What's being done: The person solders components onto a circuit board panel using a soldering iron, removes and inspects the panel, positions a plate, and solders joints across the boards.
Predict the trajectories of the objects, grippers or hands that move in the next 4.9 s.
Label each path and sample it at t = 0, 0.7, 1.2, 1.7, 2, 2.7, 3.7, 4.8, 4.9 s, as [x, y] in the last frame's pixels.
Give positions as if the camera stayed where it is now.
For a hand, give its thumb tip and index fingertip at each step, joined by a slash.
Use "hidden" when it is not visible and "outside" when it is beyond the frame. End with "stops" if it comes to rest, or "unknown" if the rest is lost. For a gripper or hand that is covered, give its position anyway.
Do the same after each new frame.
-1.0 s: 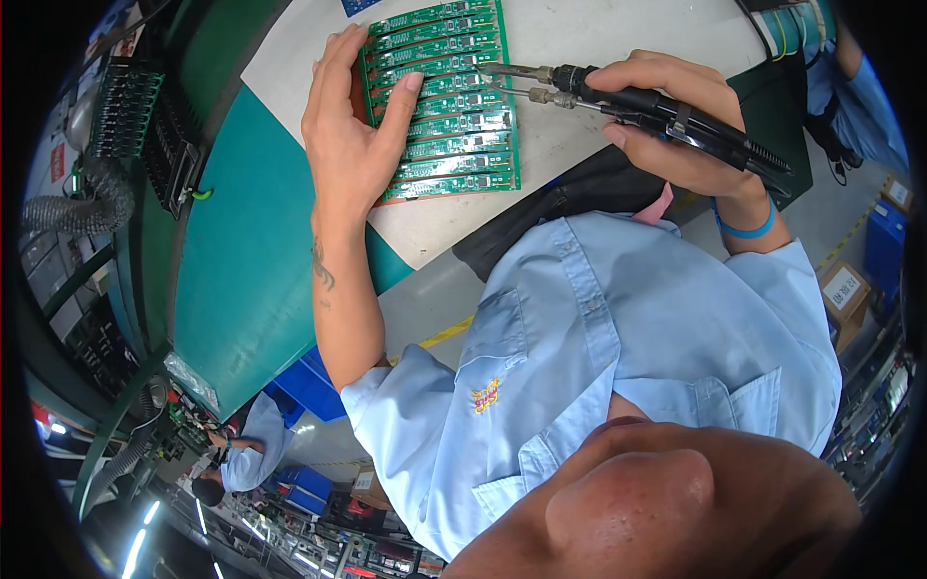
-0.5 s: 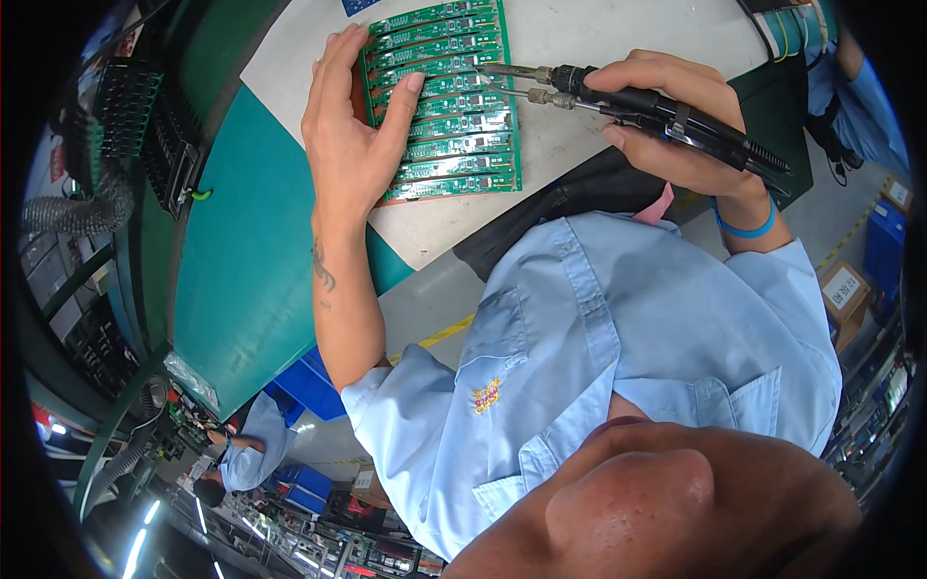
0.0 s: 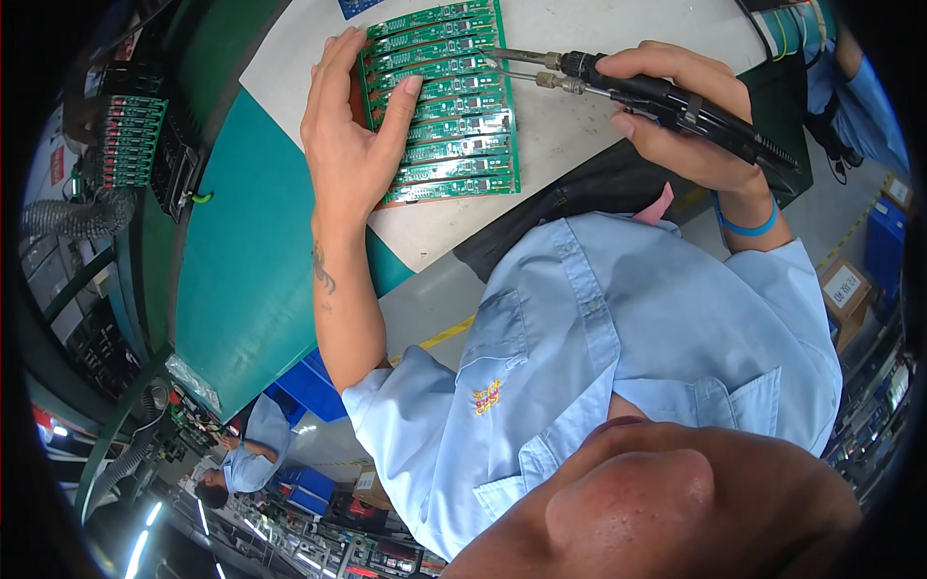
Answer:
black soldering iron with solder feeder: [652, 97] [651, 94] [651, 93] [719, 59] [657, 101] [646, 90] [656, 114] [709, 70] [712, 44]
left hand: [414, 84]/[369, 39] [417, 86]/[371, 40] [417, 86]/[372, 42] [408, 85]/[359, 42] [412, 86]/[367, 42] [417, 86]/[371, 41] [409, 82]/[352, 35] [402, 86]/[339, 41] [406, 86]/[345, 40]

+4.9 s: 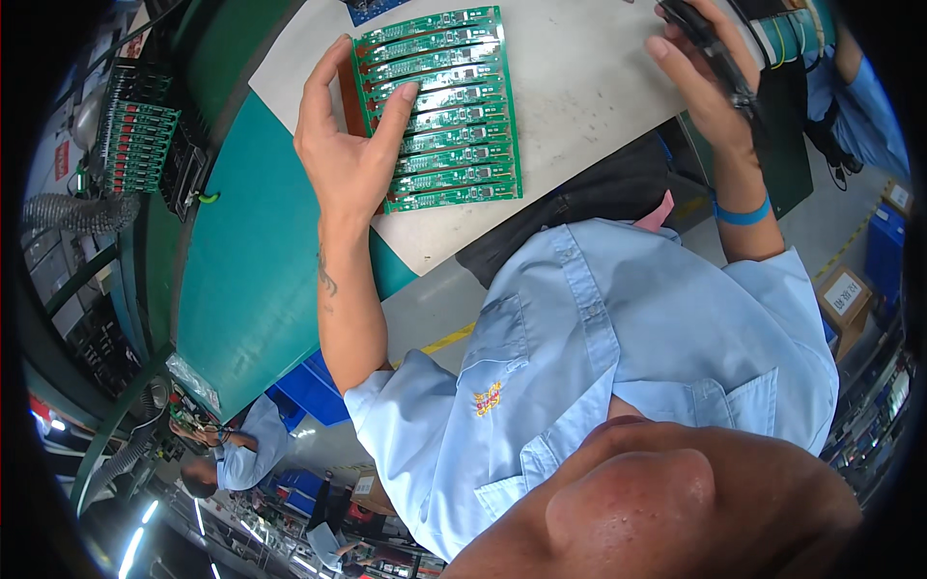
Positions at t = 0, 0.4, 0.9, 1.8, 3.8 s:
black soldering iron with solder feeder: [710, 51] [657, 90] [643, 92] [643, 102] [637, 79]
green circuit board panel: [440, 110] [438, 114] [446, 117] hidden [456, 122]
left hand: [411, 91]/[352, 45] [410, 97]/[370, 55] [414, 98]/[375, 55] unknown
right hand: [662, 60]/[673, 6] [622, 118]/[603, 57] [607, 117]/[583, 61] [608, 127]/[590, 73] [600, 105]/[579, 44]

